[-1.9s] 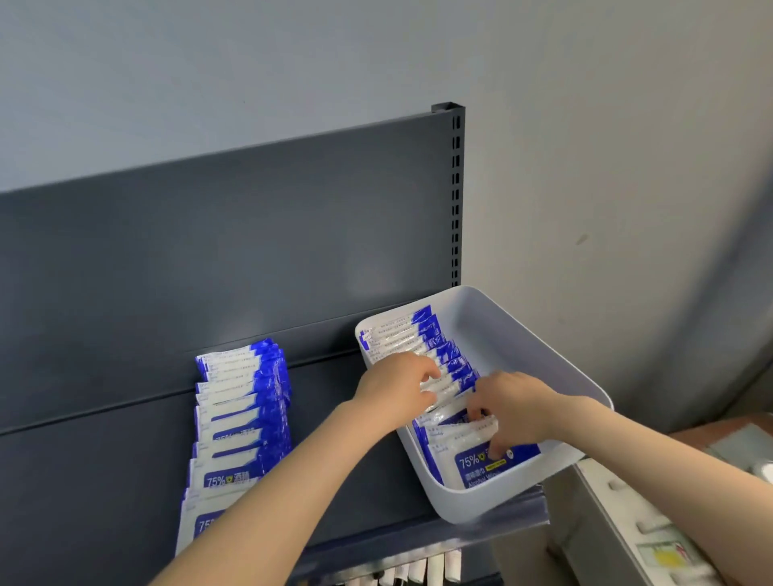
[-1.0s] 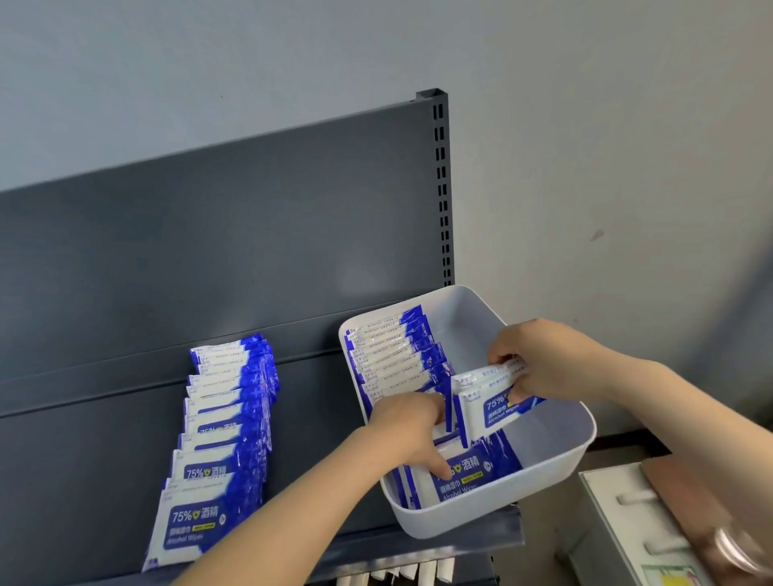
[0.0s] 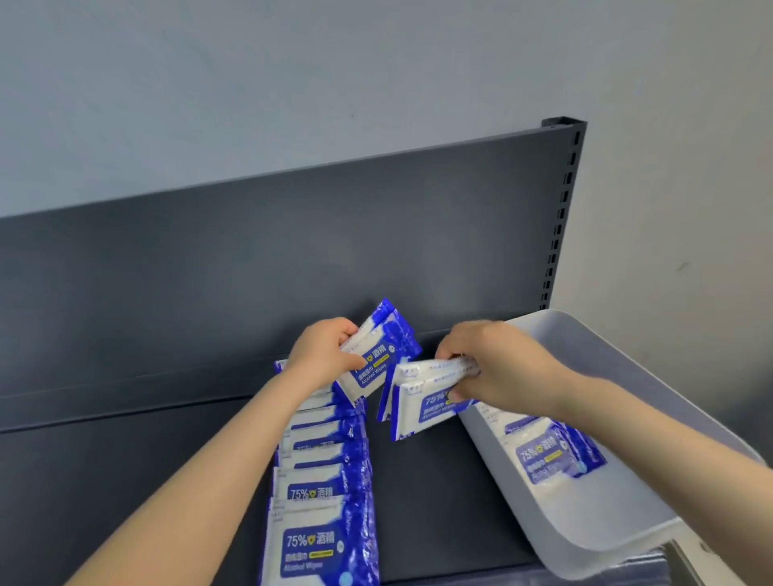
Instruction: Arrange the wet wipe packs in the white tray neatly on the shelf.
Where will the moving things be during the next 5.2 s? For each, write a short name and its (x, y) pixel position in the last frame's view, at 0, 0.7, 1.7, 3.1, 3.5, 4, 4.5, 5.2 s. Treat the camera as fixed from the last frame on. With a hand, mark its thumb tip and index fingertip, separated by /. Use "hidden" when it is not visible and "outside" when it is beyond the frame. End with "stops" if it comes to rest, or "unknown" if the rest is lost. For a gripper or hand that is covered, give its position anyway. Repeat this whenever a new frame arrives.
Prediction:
bunch of blue alcohol wipe packs: (431, 394) (403, 418) (399, 404) (404, 385) stops
bunch of blue alcohol wipe packs: (377, 350) (411, 370) (391, 360) stops
bunch of blue alcohol wipe packs: (556, 452) (556, 452) (556, 452) (568, 461) (592, 460) (593, 441) (514, 357) (415, 411)
bunch of blue alcohol wipe packs: hidden hidden (524, 395) (518, 408) (523, 420) (537, 381) (401, 381) (389, 401)
left hand: (365, 362)/(359, 338) (397, 368)/(407, 352) (363, 378)/(372, 371) (523, 420)/(507, 376) (523, 431)/(510, 393) (531, 389)/(513, 358) (396, 394)/(377, 366) (401, 395)/(397, 399)
right hand: (450, 391)/(437, 369) (412, 409)/(407, 382) (405, 390)/(396, 363) (579, 455)/(545, 419) (605, 455)/(579, 422) (603, 432)/(584, 406) (528, 355)/(527, 338) (427, 396)/(419, 373)

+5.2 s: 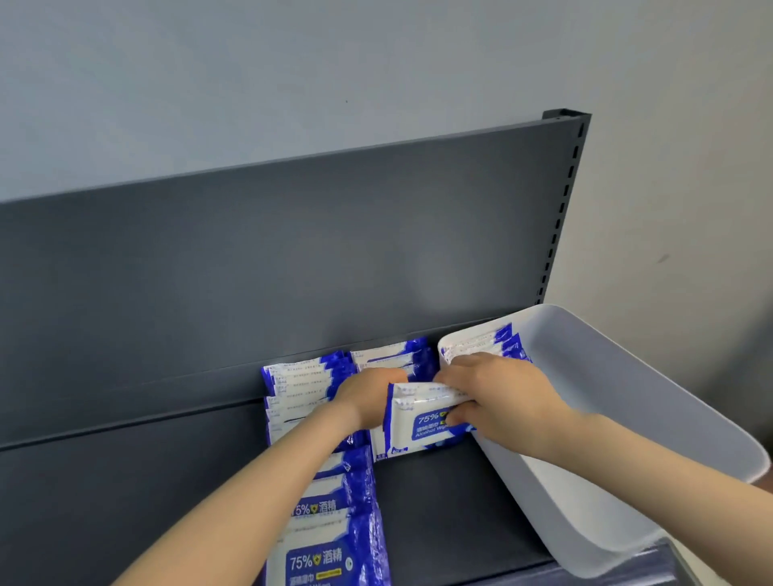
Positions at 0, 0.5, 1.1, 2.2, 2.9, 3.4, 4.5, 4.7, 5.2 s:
bunch of blue alcohol wipe packs: (429, 417) (410, 462) (422, 476) (428, 475) (428, 475) (428, 475) (428, 475) (428, 475) hidden
bunch of blue alcohol wipe packs: (393, 405) (403, 416) (404, 416) (431, 421) hidden hidden hidden hidden hidden
bunch of blue alcohol wipe packs: (513, 398) (513, 398) (513, 398) (508, 403) (587, 406) (603, 393) (434, 524) (434, 523) (423, 494)
bunch of blue alcohol wipe packs: hidden (489, 361) (489, 361) (489, 361) (501, 375) (518, 360) (318, 430) (314, 438) (312, 455)
left hand: (406, 398)/(402, 403) (398, 424)/(402, 404) (396, 425)/(403, 396) (462, 360)/(466, 343) (479, 368)/(478, 352) (512, 366)/(502, 341) (311, 443)/(286, 420) (306, 452)/(280, 427) (303, 471)/(278, 441)
right hand: (442, 400)/(431, 376) (422, 454)/(417, 428) (421, 468)/(413, 428) (513, 402)/(493, 363) (604, 397)/(591, 373) (614, 386)/(605, 362) (446, 523)/(428, 482) (437, 510)/(422, 473) (424, 485)/(407, 438)

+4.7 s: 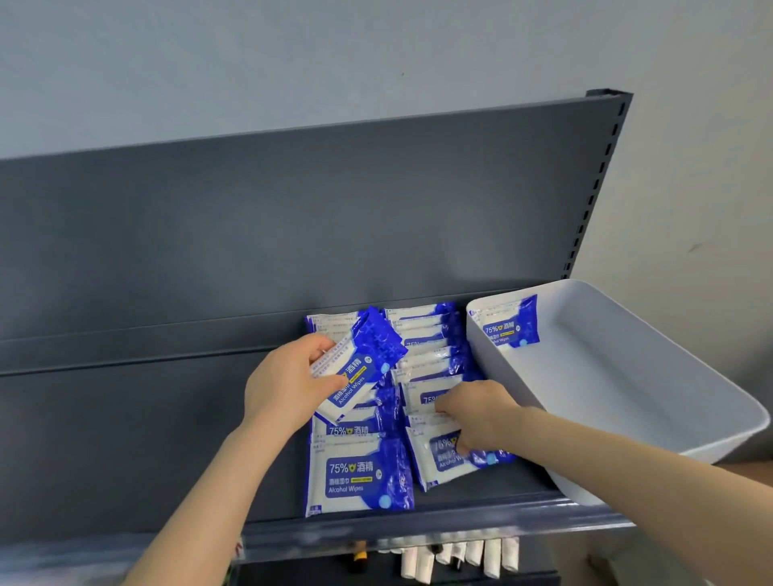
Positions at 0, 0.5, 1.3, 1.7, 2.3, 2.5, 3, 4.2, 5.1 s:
bunch of blue alcohol wipe packs: (454, 449) (445, 426) (464, 387) (464, 387) (464, 387) (464, 387) hidden hidden hidden
bunch of blue alcohol wipe packs: (358, 364) (355, 378) (465, 444) (469, 434) (468, 455) stops
blue alcohol wipe pack: (505, 323) (505, 323) (505, 323) (506, 326) (511, 330) (520, 306) (437, 375) (361, 473) (360, 483)
left hand: (351, 374)/(330, 352) (348, 389)/(327, 364) (463, 444)/(458, 406) (465, 429)/(457, 403) (474, 414)/(464, 366) (456, 353)/(443, 312) (415, 384)/(412, 366) (337, 469)/(334, 435) (333, 469)/(330, 441)
right hand: (456, 441)/(444, 412) (446, 422)/(433, 382) (518, 324)/(501, 314) (525, 323)/(504, 303) (522, 318)/(515, 307) (538, 297)/(533, 287) (445, 360)/(465, 365) (464, 455)/(450, 441) (383, 459)/(378, 444)

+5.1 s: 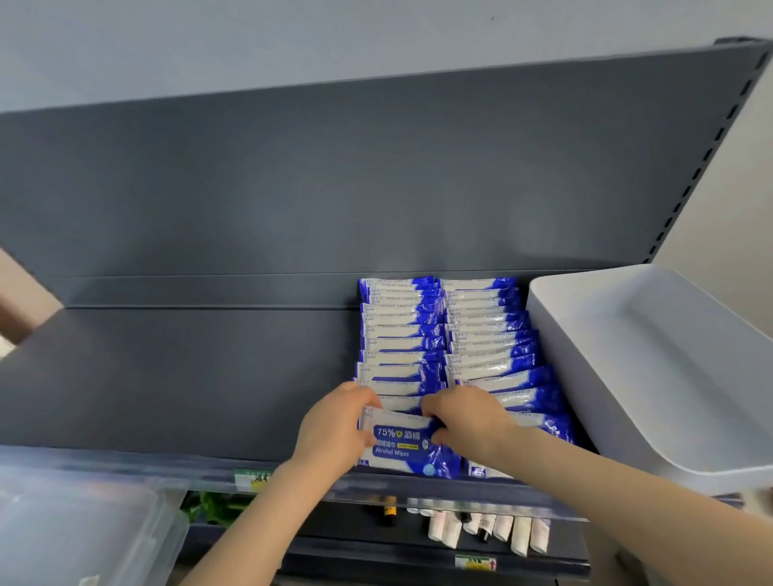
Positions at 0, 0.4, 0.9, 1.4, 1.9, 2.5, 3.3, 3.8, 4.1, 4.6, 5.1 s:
white plastic tray: (664, 375) (664, 375) (664, 375) (664, 375) (676, 388) (681, 339) (219, 507) outside outside outside hidden
left hand: (382, 427)/(380, 400) (371, 417)/(356, 400) (373, 403)/(363, 383) (524, 348)/(524, 331) (613, 376)/(606, 349) (563, 336)/(600, 293) outside outside outside unknown
right hand: (432, 424)/(427, 409) (441, 415)/(433, 401) (506, 418)/(497, 407) (644, 326)/(633, 317) outside outside (366, 419)/(348, 425) (15, 584)/outside outside outside outside

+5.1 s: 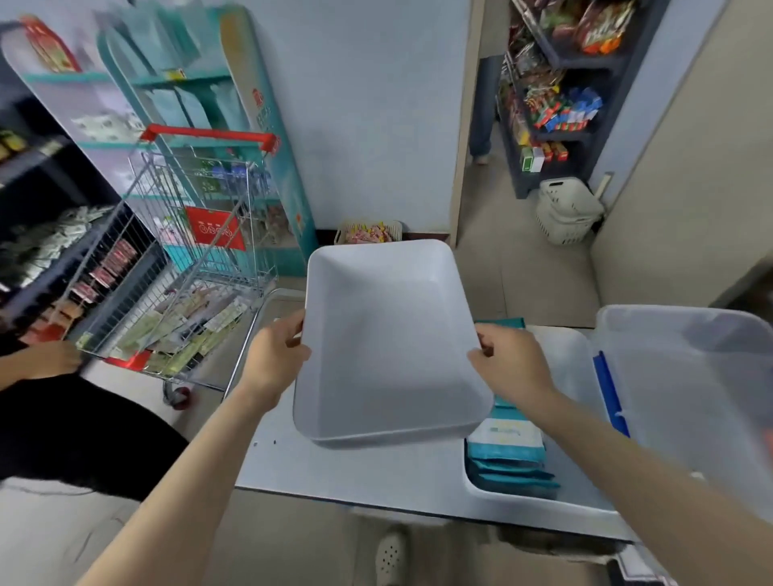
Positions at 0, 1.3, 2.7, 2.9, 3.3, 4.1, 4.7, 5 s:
white plastic tray: (389, 342) (344, 379) (344, 379) (344, 379) hidden hidden hidden hidden
white tray of teal wipe packs: (543, 423) (543, 423) (514, 406) (536, 370) (671, 336) outside outside outside
left hand: (298, 357)/(328, 317) (382, 361)/(387, 334) (442, 370)/(446, 380) (453, 330)/(457, 338) (559, 263)/(563, 275) outside outside outside
right hand: (480, 351)/(478, 357) (462, 384)/(456, 367) (612, 407)/(603, 410) (647, 382)/(628, 376) outside outside outside outside

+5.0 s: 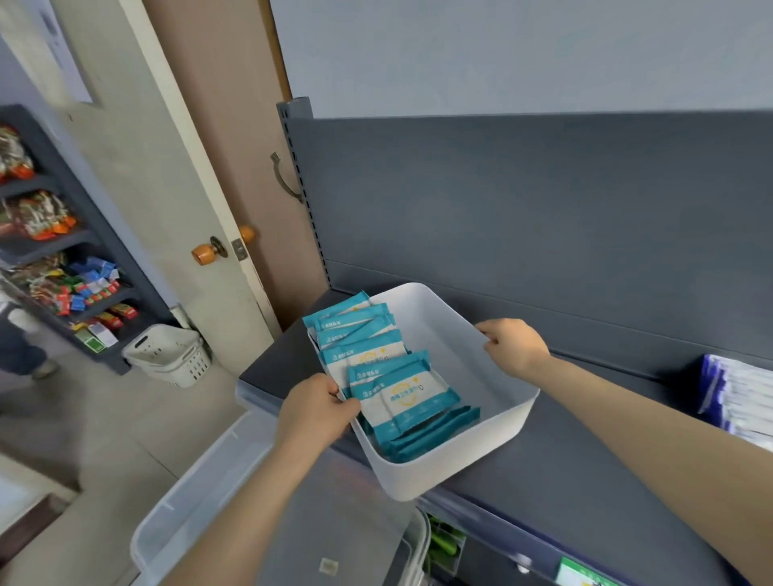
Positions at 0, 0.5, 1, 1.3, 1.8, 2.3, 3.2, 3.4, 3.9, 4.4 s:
white tray of teal wipe packs: (420, 387) (419, 387) (366, 347) (362, 342) stops
bunch of teal wipe packs: (365, 353) (365, 353) (365, 353) (365, 353) (339, 348) (459, 264) (649, 376) (659, 372) (654, 351) (654, 351)
bunch of teal wipe packs: (405, 396) (405, 396) (405, 396) (376, 361) (379, 373) (523, 306) (601, 445) (616, 422) (635, 396) (646, 418)
left hand: (358, 394)/(347, 399) (342, 395)/(337, 385) (316, 367)/(310, 362) (294, 319)/(304, 305) (339, 338)/(314, 325) (452, 263)/(434, 248) (659, 374)/(652, 347) (656, 381)/(657, 360) (605, 396)/(600, 378) (564, 359)/(563, 345)
right hand: (501, 347)/(481, 348) (463, 441)/(449, 438) (425, 358)/(415, 363) (387, 338)/(364, 319) (377, 353)/(369, 334) (534, 299)/(531, 276) (662, 440)/(633, 405) (669, 419)/(644, 382) (641, 389)/(643, 359) (613, 363)/(603, 335)

